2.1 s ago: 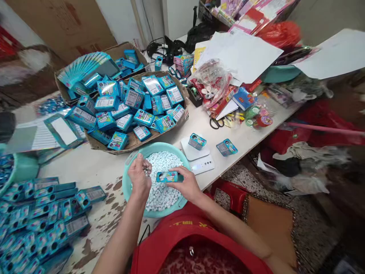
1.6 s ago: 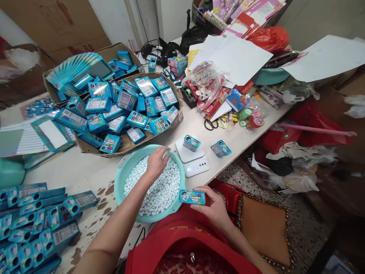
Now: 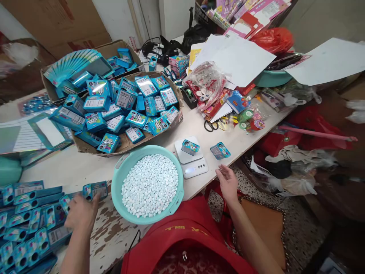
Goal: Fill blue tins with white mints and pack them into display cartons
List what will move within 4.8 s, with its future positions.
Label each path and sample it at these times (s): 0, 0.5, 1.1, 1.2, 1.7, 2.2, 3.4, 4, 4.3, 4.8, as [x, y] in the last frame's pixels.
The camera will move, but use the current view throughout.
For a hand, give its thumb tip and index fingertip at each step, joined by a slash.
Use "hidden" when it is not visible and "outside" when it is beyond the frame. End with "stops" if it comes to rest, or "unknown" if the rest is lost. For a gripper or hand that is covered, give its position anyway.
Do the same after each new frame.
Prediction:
blue mint tin: [190, 147] [190, 147] [192, 146] [191, 148] [166, 175] [185, 159] [192, 145] stops
blue mint tin: [220, 151] [220, 151] [220, 151] [220, 151] [220, 151] [220, 151] [235, 179] [218, 172] [223, 172] [223, 174]
left hand: [100, 188]/[82, 191] [144, 165]/[142, 163] [157, 167]/[157, 171] [149, 163]/[151, 168] [138, 154]/[147, 167] [150, 162]/[150, 165] [162, 152]/[162, 148] [185, 147]/[188, 139] [153, 174]/[153, 174] [158, 164]/[157, 169]
right hand: [217, 169]/[220, 165] [209, 158]/[211, 154] [190, 148]/[193, 143] [189, 151]/[193, 145] [162, 180]/[163, 169] [182, 163]/[186, 155] [231, 179]/[238, 180] [216, 173]/[222, 172] [220, 173]/[227, 172] [220, 174]/[226, 174]

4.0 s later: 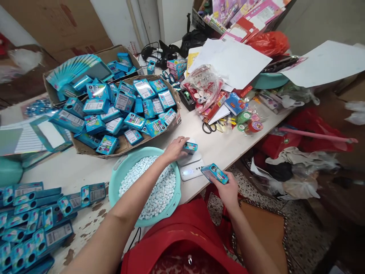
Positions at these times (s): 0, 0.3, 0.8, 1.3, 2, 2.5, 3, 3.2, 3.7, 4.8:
blue mint tin: [190, 148] [190, 148] [190, 148] [190, 148] [192, 148] [97, 237] [95, 225] [95, 221] stops
blue mint tin: [215, 174] [220, 174] [220, 177] [223, 179] [219, 174] [189, 149] [189, 149] [189, 149] [190, 150] [154, 166]
left hand: [182, 150]/[185, 141] [150, 177]/[151, 177] [155, 167]/[154, 172] [182, 144]/[187, 143] [187, 150]/[191, 143] [95, 228]/[88, 224] unknown
right hand: [212, 176]/[219, 175] [217, 175]/[224, 174] [217, 177]/[224, 176] [220, 179]/[227, 179] [215, 174]/[222, 173] [186, 152]/[192, 146] [221, 162]/[222, 160] [217, 164]/[219, 162] [188, 152]/[193, 145] [148, 173]/[149, 162]

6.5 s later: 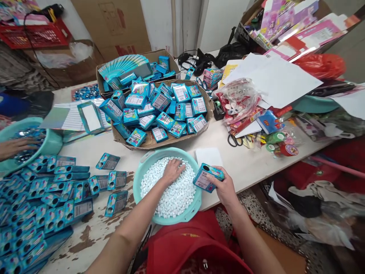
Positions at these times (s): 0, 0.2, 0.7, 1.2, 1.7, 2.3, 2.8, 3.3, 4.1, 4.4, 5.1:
blue mint tin: [208, 177] [207, 179] [188, 183] [179, 185] [180, 182] [181, 179] [181, 178] [183, 179] [190, 177] [184, 182] [181, 185]
left hand: [184, 167]/[182, 166] [185, 180]/[181, 178] [169, 166]/[168, 170] [167, 162]/[165, 163] [170, 159]/[166, 161] [171, 157]/[169, 163] [173, 157]/[172, 163] [177, 162]/[178, 166] [175, 169]/[173, 173] [167, 164]/[167, 169] [171, 160]/[169, 165]
right hand: [207, 176]/[211, 169] [207, 175]/[210, 171] [183, 187]/[186, 179] [175, 189]/[175, 180] [174, 185]/[176, 176] [175, 183]/[177, 174] [175, 183]/[178, 173] [176, 182]/[179, 174] [184, 182]/[189, 172] [181, 185]/[183, 176] [175, 188]/[178, 177]

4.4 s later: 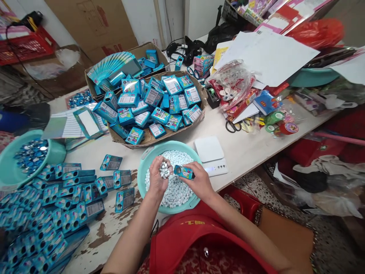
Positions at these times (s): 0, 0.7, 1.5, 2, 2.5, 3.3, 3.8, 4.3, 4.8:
blue mint tin: [184, 172] [181, 176] [183, 170] [191, 165] [213, 142] stops
blue mint tin: [160, 116] [160, 116] [160, 116] [160, 116] [161, 115] [191, 182] [200, 168] [182, 175] [183, 174]
left hand: [164, 157]/[165, 162] [166, 152]/[166, 158] [179, 152]/[176, 157] [162, 153]/[162, 150] [161, 115]/[153, 113] [178, 155]/[176, 152] [177, 165]/[176, 170] [164, 156]/[163, 155] [168, 151]/[167, 152]
right hand: [181, 176]/[182, 167] [176, 179]/[177, 168] [179, 176]/[179, 167] [191, 167]/[194, 155] [212, 145]/[224, 138] [186, 186]/[187, 168] [194, 172]/[197, 163] [177, 178]/[178, 168] [178, 176]/[180, 167]

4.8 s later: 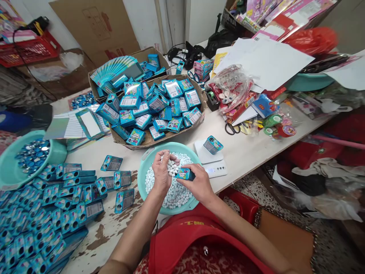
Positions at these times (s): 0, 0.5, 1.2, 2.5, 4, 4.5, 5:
blue mint tin: [184, 174] [186, 171] [185, 171] [182, 173] [185, 173] [191, 174] [243, 155]
left hand: [169, 151]/[168, 152] [169, 151]/[172, 156] [173, 153]/[175, 154] [166, 155]/[166, 160] [172, 150]/[173, 162] [163, 145]/[165, 158] [169, 158]/[170, 165]
right hand: [178, 177]/[181, 167] [180, 176]/[183, 167] [180, 175]/[184, 165] [178, 178]/[180, 171] [180, 178]/[183, 168] [188, 180]/[193, 169] [243, 154]/[251, 154]

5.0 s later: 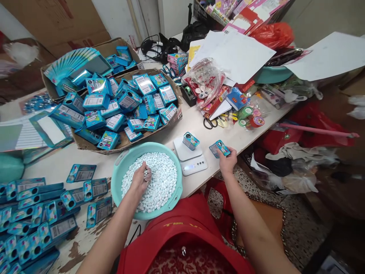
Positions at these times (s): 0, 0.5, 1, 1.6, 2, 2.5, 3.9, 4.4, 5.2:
blue mint tin: [191, 141] [191, 141] [169, 161] [162, 167] [192, 146] [190, 144] [194, 153] [183, 165] [84, 174]
left hand: [146, 161]/[147, 168] [144, 158]/[144, 165] [134, 147]/[140, 162] [129, 145]/[138, 155] [159, 164]/[159, 161] [160, 158]/[160, 159] [192, 152]/[191, 144] [160, 148]/[170, 152] [92, 174]/[70, 170]
right hand: [219, 148]/[227, 147] [188, 143]/[195, 138] [170, 166]/[171, 157] [162, 172]/[163, 163] [189, 148]/[195, 144] [224, 153]/[232, 151] [194, 159]/[200, 147] [181, 171]/[185, 160] [212, 147]/[232, 140]

